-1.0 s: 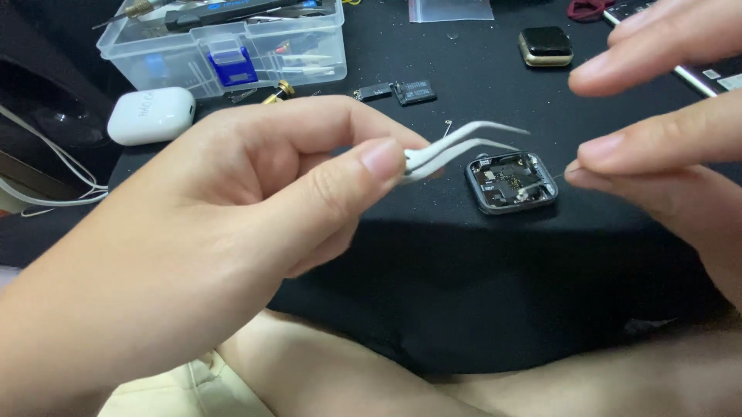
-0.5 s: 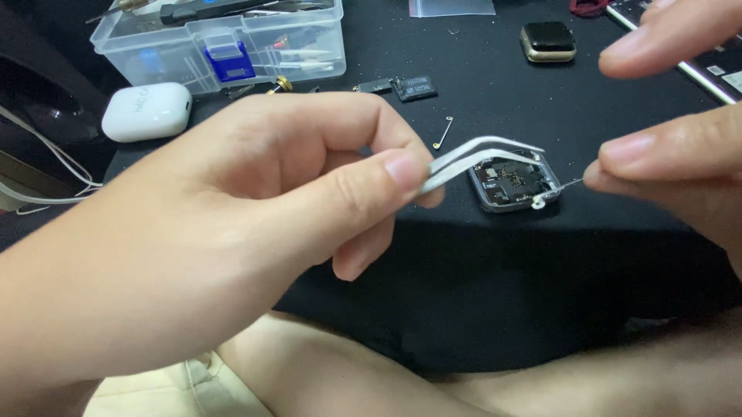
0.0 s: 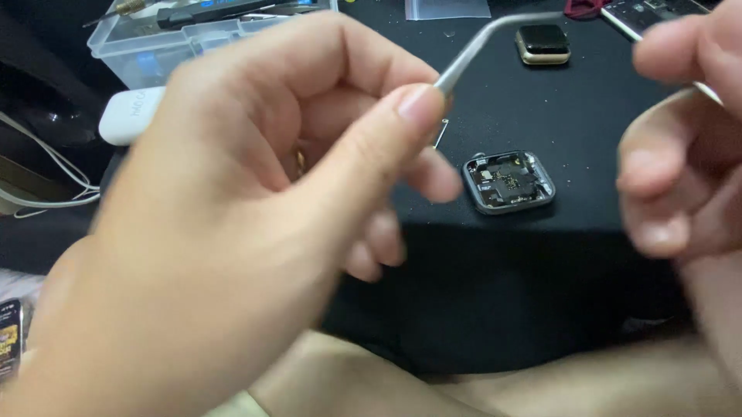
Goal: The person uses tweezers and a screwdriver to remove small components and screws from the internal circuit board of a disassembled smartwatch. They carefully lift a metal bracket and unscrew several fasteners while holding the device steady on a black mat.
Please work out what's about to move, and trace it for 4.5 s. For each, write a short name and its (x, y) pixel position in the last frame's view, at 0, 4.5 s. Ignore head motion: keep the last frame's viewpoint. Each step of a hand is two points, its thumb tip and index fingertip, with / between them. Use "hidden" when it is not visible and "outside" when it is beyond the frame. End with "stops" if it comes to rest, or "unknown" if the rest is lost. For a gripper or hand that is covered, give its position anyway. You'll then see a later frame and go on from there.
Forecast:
curved metal tweezers: (452, 74) (177, 106)
left hand: (383, 148)/(371, 181) (207, 107)/(207, 82)

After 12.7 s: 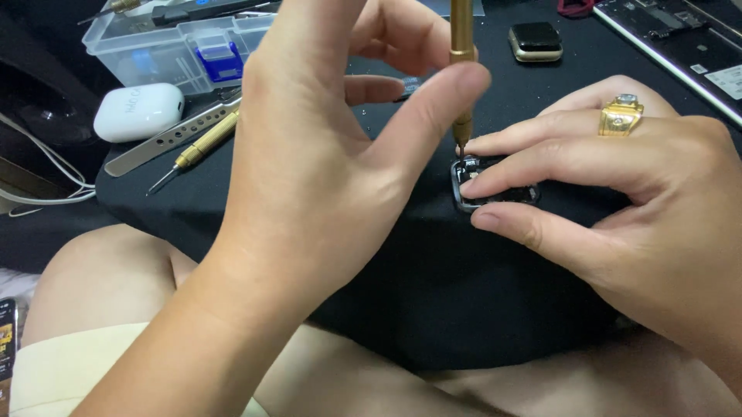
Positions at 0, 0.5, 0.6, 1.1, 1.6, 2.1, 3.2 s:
gold screwdriver with purple band: (463, 52) (452, 51) (448, 49) (449, 59) (464, 57) (311, 62) (464, 70)
left hand: (416, 66)/outside (430, 56)/outside (428, 65)/outside (440, 85)/outside (483, 81)/outside (320, 47)/outside (412, 68)/outside

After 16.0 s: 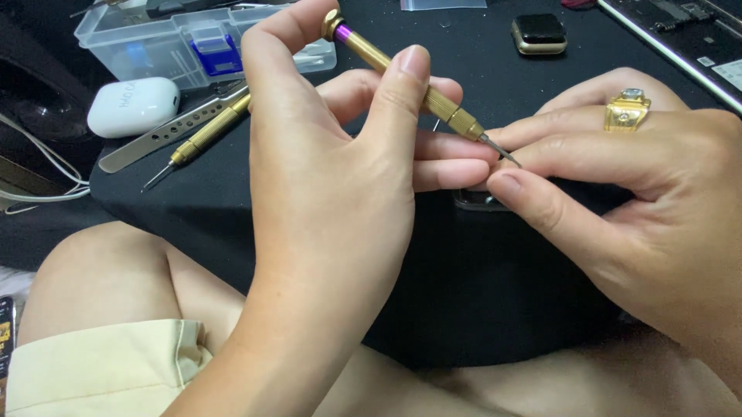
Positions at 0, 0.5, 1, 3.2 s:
gold screwdriver with purple band: (415, 86) (415, 86) (415, 89) (413, 61)
left hand: (411, 52)/(349, 27) (410, 57)/(349, 29) (414, 58)/(347, 23) (440, 48)/(354, 4)

